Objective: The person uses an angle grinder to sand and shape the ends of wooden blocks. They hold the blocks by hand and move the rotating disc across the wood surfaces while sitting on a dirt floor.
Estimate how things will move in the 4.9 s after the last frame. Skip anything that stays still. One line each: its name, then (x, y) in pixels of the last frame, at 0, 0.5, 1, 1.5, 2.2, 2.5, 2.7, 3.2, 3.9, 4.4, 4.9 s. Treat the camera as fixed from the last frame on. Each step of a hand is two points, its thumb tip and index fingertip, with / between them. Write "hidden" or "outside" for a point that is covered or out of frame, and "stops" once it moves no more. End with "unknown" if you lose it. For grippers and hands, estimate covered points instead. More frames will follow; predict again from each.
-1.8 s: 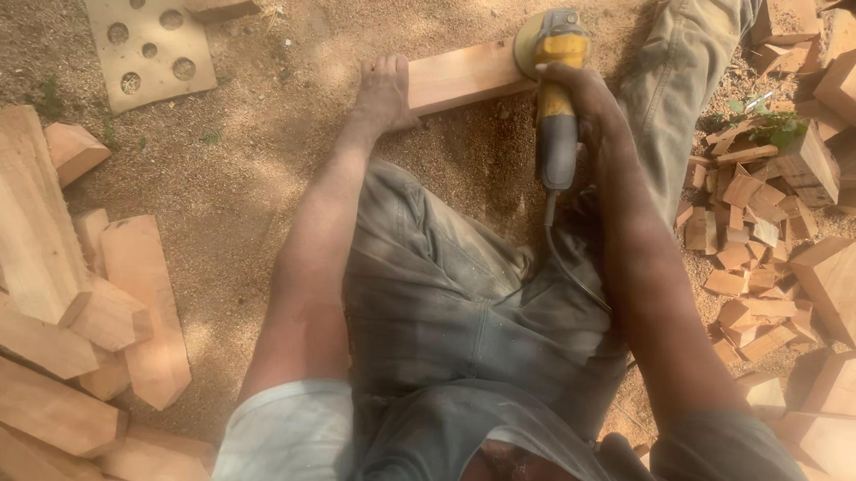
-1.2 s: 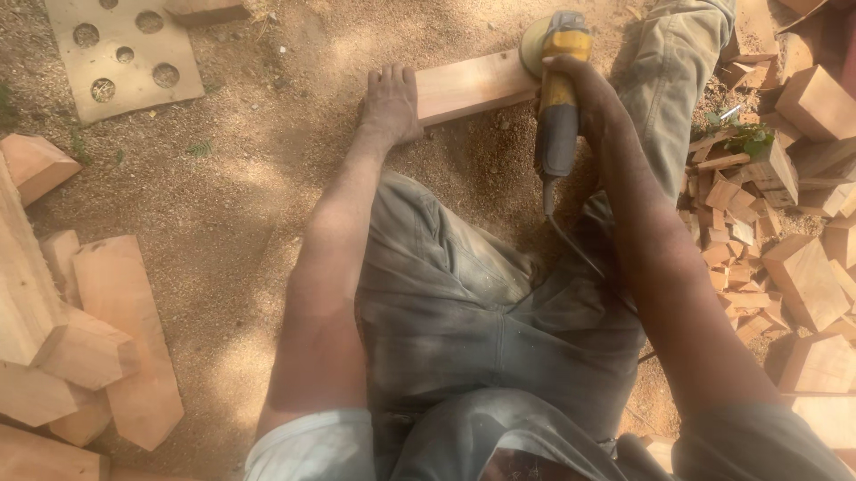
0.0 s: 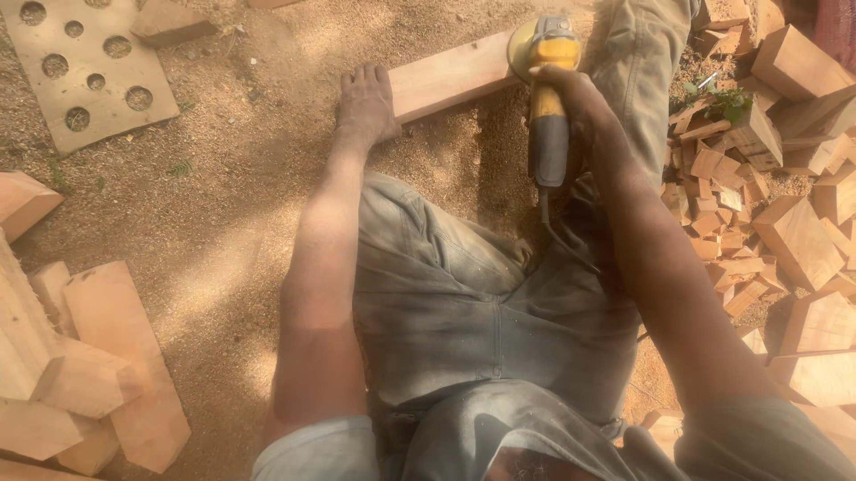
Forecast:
yellow and grey angle grinder: (548, 96) (551, 93) (509, 78) (549, 81) (591, 85) (584, 83) (588, 82) (545, 67) (452, 105) (433, 115) (486, 93)
long wooden block with pointed end: (452, 75) (448, 73) (447, 64) (444, 60) (426, 64) (422, 56) (430, 53) (432, 66) (461, 66) (464, 71) (438, 64)
left hand: (392, 124)/(377, 70) (390, 126)/(378, 72) (394, 117)/(379, 64) (391, 114)/(373, 58) (393, 101)/(368, 99) (378, 98)/(337, 73) (367, 92)/(338, 64) (381, 108)/(360, 71) (397, 110)/(378, 74) (403, 113)/(384, 81) (383, 110)/(362, 81)
right hand: (528, 79)/(535, 79) (530, 79)/(536, 76) (490, 65)/(501, 61) (544, 61)/(543, 62) (594, 62)/(574, 59) (585, 61)/(571, 54) (589, 55)/(574, 52) (536, 36)/(534, 44) (427, 84)/(432, 89) (405, 95)/(415, 98) (469, 68)/(475, 69)

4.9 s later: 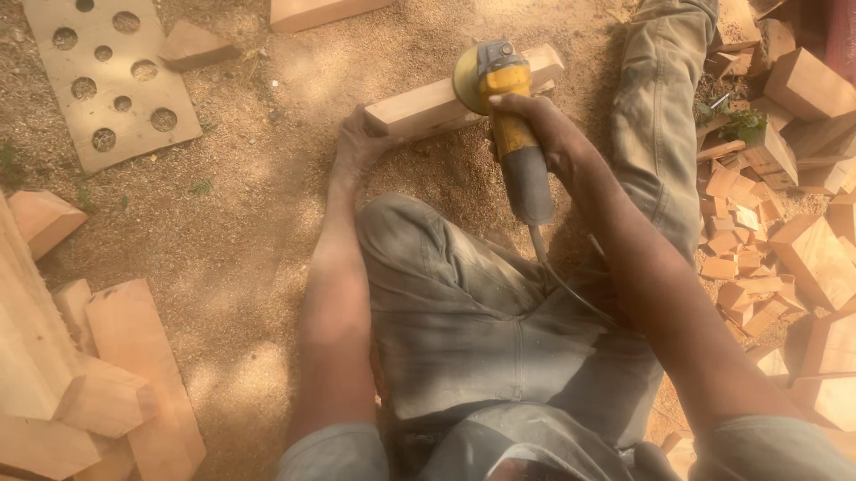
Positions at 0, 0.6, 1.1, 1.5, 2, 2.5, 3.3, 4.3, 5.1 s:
yellow and grey angle grinder: (511, 127) (585, 99) (612, 108) (565, 139) (502, 138) (508, 127) (522, 143) (521, 149) (552, 133)
long wooden block with pointed end: (461, 96) (458, 94) (450, 114) (452, 117) (446, 110) (445, 117) (439, 114) stops
left hand: (407, 140)/(387, 112) (401, 141)/(382, 112) (371, 167)/(370, 102) (407, 170)/(380, 105) (382, 143)/(400, 103) (384, 142)/(397, 107) (384, 141)/(393, 102) stops
right hand: (496, 104)/(500, 102) (580, 71)/(574, 80) (611, 82)/(602, 80) (553, 119)/(550, 117) (487, 129)/(496, 122) (491, 114)/(506, 108) (508, 127)/(515, 120) (507, 139)/(515, 134) (534, 118)/(539, 117)

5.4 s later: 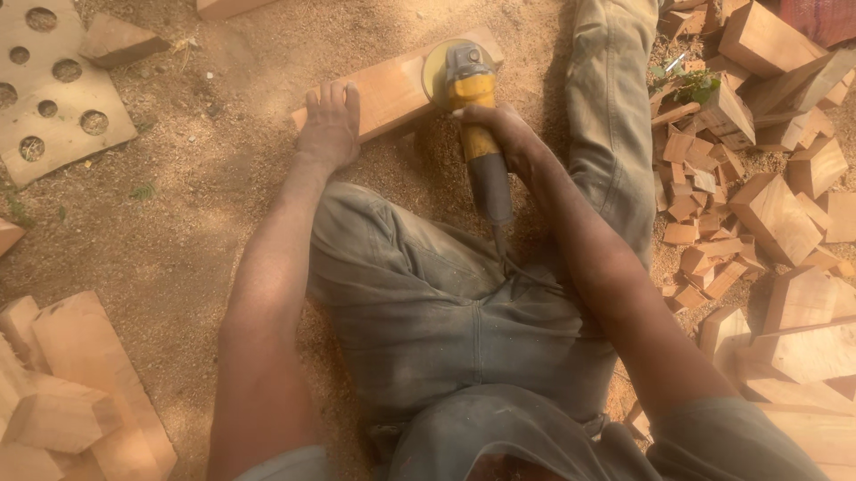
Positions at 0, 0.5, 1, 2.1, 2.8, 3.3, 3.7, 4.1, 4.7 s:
yellow and grey angle grinder: (476, 128) (470, 117) (529, 98) (488, 102) (490, 90) (470, 122) (435, 135) (505, 107) (494, 85)
left hand: (346, 131)/(351, 82) (367, 135)/(351, 81) (384, 128)/(345, 82) (363, 146)/(319, 83) (366, 150)/(328, 94) (363, 148)/(325, 88) (360, 144)/(321, 86) stops
right hand: (465, 121)/(471, 115) (455, 103)/(462, 96) (517, 74)/(519, 71) (472, 75)/(475, 79) (472, 64)/(479, 66) (454, 98)/(457, 99) (421, 119)/(433, 118) (491, 80)/(493, 84) (482, 55)/(481, 63)

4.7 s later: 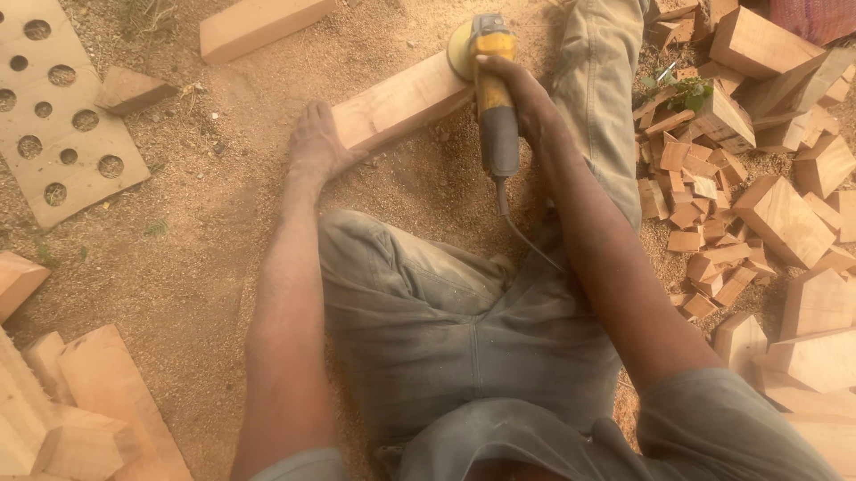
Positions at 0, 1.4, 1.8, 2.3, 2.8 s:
yellow and grey angle grinder: (492, 94) (524, 108) (532, 110) (539, 107) (539, 103)
long wooden block with pointed end: (404, 103) (398, 99) (407, 97) (417, 129) (409, 122)
left hand: (367, 158)/(326, 110) (347, 140)/(320, 125) (361, 143)/(333, 115) (387, 170)/(369, 133) (389, 167)/(373, 127)
right hand: (476, 67)/(478, 74) (525, 85)/(511, 88) (528, 86)/(518, 87) (543, 77)/(523, 76) (547, 67)/(521, 67)

